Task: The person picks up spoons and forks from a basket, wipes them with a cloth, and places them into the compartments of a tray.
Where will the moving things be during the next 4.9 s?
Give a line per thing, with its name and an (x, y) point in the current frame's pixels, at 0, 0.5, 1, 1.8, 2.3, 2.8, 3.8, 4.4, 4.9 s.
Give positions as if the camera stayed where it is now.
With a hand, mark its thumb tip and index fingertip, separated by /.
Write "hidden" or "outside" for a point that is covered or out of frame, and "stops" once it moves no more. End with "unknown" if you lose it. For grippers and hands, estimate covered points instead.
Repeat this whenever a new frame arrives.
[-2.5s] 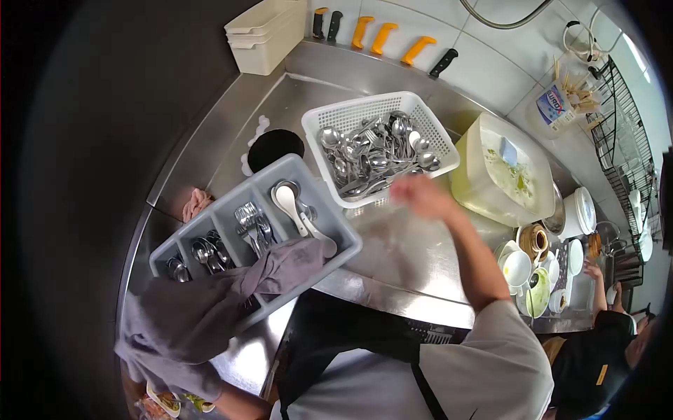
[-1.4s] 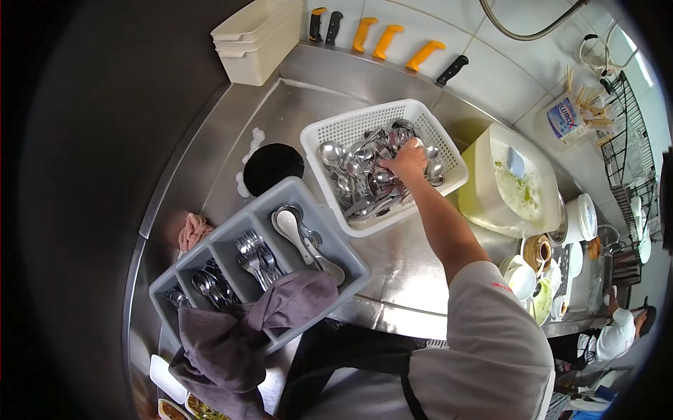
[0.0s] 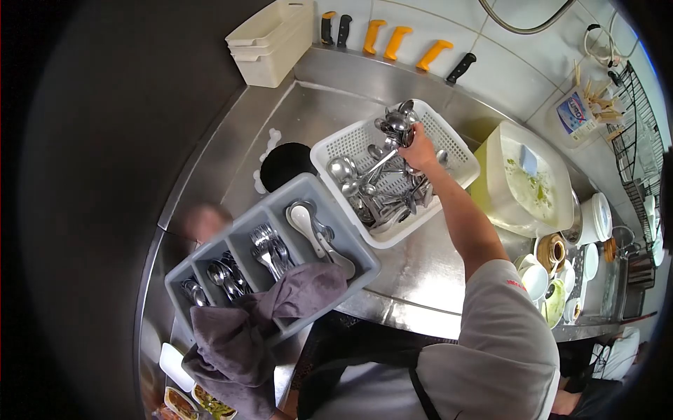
purple-grey cloth: (250, 328) (256, 324) (251, 323) (256, 348) (264, 344) (271, 332) (276, 330) (276, 336) (248, 378)
bunch of metal spoons and forks: (397, 128) (396, 148) (431, 131) (438, 136) (429, 125) (413, 131) (400, 152) (416, 133) (452, 125)
left hand: (244, 349)/(207, 354) (256, 345)/(216, 345) (250, 340)/(218, 343) (261, 361)/(229, 365) (265, 357)/(234, 364) (261, 357)/(242, 358) (275, 347)/(250, 354) (281, 345)/(252, 349) (284, 360)/(258, 352)
right hand: (398, 151)/(412, 130) (395, 166)/(408, 146) (422, 148)/(420, 132) (427, 147)/(428, 144) (417, 137)/(419, 139) (407, 147)/(410, 148) (402, 151)/(395, 144) (396, 144)/(401, 139) (425, 120)/(427, 115)

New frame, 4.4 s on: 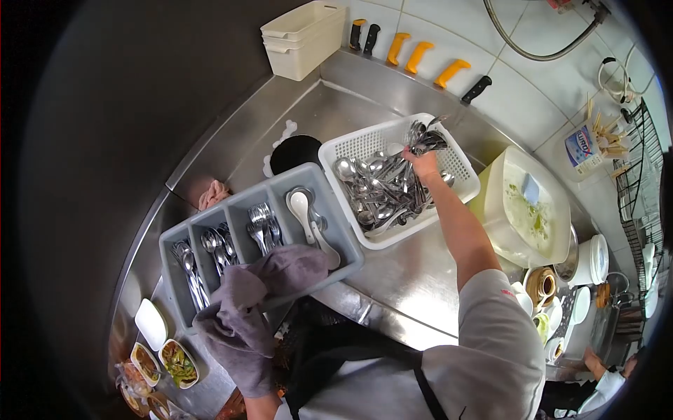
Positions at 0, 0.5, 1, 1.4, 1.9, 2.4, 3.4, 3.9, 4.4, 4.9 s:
purple-grey cloth: (248, 300) (208, 323) (324, 322) (324, 316) (323, 324) (324, 313) (310, 317) (317, 315) (327, 323) (320, 322)
bunch of metal spoons and forks: (423, 145) (452, 137) (410, 259) (394, 309) (381, 315) (369, 289) (350, 292) (358, 278) (385, 305) (364, 296)
left hand: (251, 309)/(223, 308) (246, 313)/(225, 300) (353, 304)/(353, 298) (348, 335)/(355, 317) (359, 354)/(368, 339) (361, 332)/(369, 319) (341, 335)/(351, 332) (352, 334)/(365, 323) (366, 345)/(366, 344) (348, 351)/(349, 349)
right hand: (402, 151)/(407, 148) (427, 129)/(431, 125) (378, 277)/(384, 257) (360, 332)/(367, 313) (420, 326)/(420, 290) (431, 314)/(426, 261) (362, 315)/(392, 271) (377, 331)/(401, 291) (394, 315)/(431, 290) (398, 306)/(406, 273)

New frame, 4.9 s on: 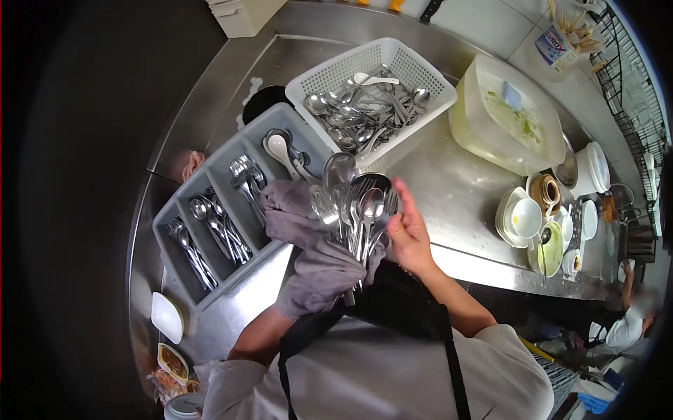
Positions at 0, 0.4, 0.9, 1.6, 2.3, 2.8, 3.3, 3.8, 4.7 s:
purple-grey cloth: (316, 250) (235, 239) (194, 259) (274, 254) (275, 260) (277, 274) (257, 293) (239, 290) (242, 273)
bunch of metal spoons and forks: (355, 210) (130, 136) hidden (204, 216) (217, 239) (237, 248) (210, 271) (184, 286) (197, 256)
left hand: (353, 276)/(354, 274) (183, 256)/(179, 258) (67, 280)/(66, 293) (255, 278)/(250, 272) (267, 282)/(262, 275) (281, 283)/(279, 281) (268, 302)/(259, 290) (236, 309)/(228, 301) (246, 275)/(240, 269)
right hand: (394, 213)/(395, 179) (324, 240)/(316, 215) (400, 225)/(393, 209) (261, 230)/(280, 229) (278, 225)/(271, 218) (288, 204)/(281, 201) (257, 228)/(248, 227) (236, 255)/(225, 247) (242, 205)/(237, 202)

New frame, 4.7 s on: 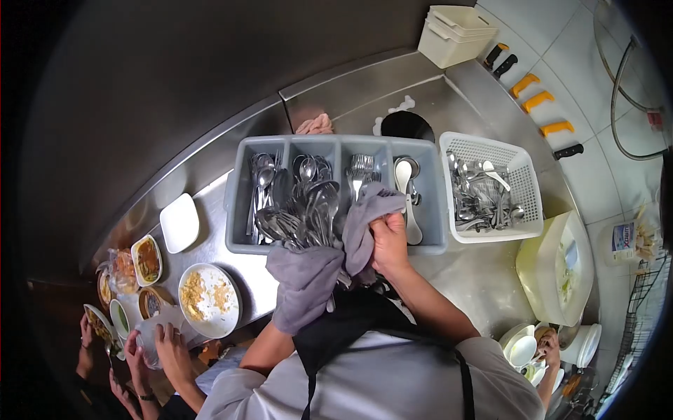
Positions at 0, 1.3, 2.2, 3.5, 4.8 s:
purple-grey cloth: (331, 262) (274, 279) (385, 259) (342, 274) (385, 272)
bunch of metal spoons and forks: (303, 218) (236, 242) (307, 192) (295, 228) (367, 223)
small dark ladle: hidden hidden hidden (328, 197) (431, 191)
left hand: (339, 267)/(341, 261) (281, 288)/(278, 276) (331, 266)/(335, 251) (331, 281)/(336, 272) (383, 284)/(393, 276)
right hand: (371, 207)/(366, 200) (285, 212)/(279, 221) (459, 227)/(448, 218) (349, 256)/(341, 245) (401, 249)/(405, 250)

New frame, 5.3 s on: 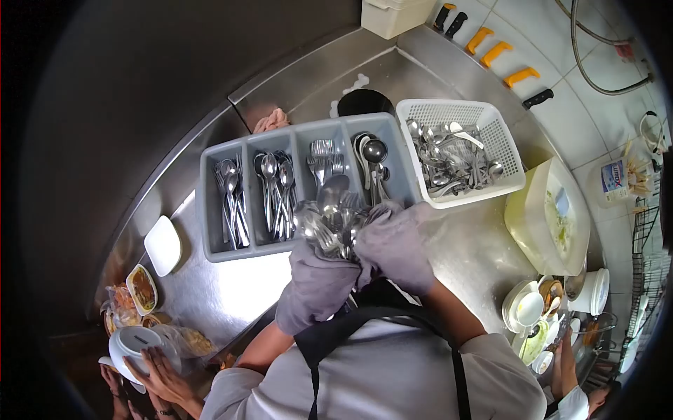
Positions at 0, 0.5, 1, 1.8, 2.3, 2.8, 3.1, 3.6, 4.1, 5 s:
purple-grey cloth: (357, 262) (347, 257) (262, 265) (325, 260) (316, 272) (293, 267) (304, 264) (299, 271) (255, 276) (334, 259)
bunch of metal spoons and forks: (331, 223) (310, 217) (201, 251) (286, 224) (273, 225) (231, 241) (261, 238) (250, 240) (210, 259) (295, 220)
metal spoon: hidden hidden hidden hidden (349, 185) (278, 181) (278, 181) (278, 181) hidden hidden
metal fork: hidden hidden hidden hidden hidden hidden hidden (320, 178) (220, 202) hidden
left hand: (352, 267)/(352, 255) (336, 266)/(340, 258) (249, 285)/(249, 283) (315, 272)/(320, 261) (308, 273)/(312, 265) (274, 279)/(273, 269) (296, 283)/(298, 272) (289, 287)/(290, 274) (251, 297)/(246, 290) (330, 270)/(331, 273)
right hand: (381, 238)/(388, 229) (360, 216)/(358, 209) (267, 242)/(264, 230) (326, 214)/(320, 202) (326, 243)/(321, 234) (295, 242)/(293, 236) (314, 244)/(312, 240) (299, 243)/(298, 246) (248, 255)/(237, 245) (354, 211)/(356, 206)

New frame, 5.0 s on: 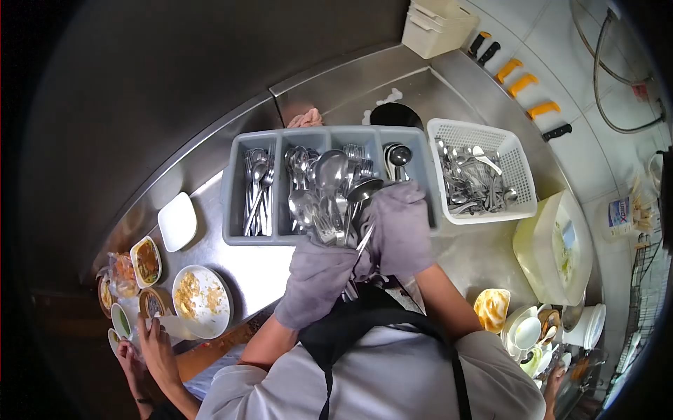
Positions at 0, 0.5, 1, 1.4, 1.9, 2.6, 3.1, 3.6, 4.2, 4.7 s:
purple-grey cloth: (360, 254) (330, 268) (359, 257) (460, 270) (486, 283) (483, 281) (460, 275) (409, 275) (417, 275) (392, 250)
bunch of metal spoons and forks: (331, 210) (295, 225) (349, 218) (476, 243) (495, 254) (489, 249) (465, 231) (411, 226) (420, 222) (369, 214)
small steel ladle: (363, 194) (326, 207) (377, 207) (498, 237) (511, 250) (511, 251) (502, 236) (484, 218) (465, 200) (415, 172)
left hand: (357, 262)/(358, 264) (323, 280)/(330, 269) (361, 266)/(368, 255) (452, 282)/(469, 272) (492, 289)/(498, 285) (476, 296)/(488, 291) (447, 295)/(457, 292) (414, 279)/(422, 281) (427, 280)/(435, 277) (384, 263)/(395, 256)
right hand: (382, 212)/(385, 208) (339, 242)/(337, 233) (396, 213)/(396, 189) (505, 239)/(510, 218) (510, 261)/(515, 250) (504, 258)/(509, 244) (499, 232)/(505, 221) (433, 232)/(446, 214) (437, 236)/(435, 228) (402, 219)/(401, 218)

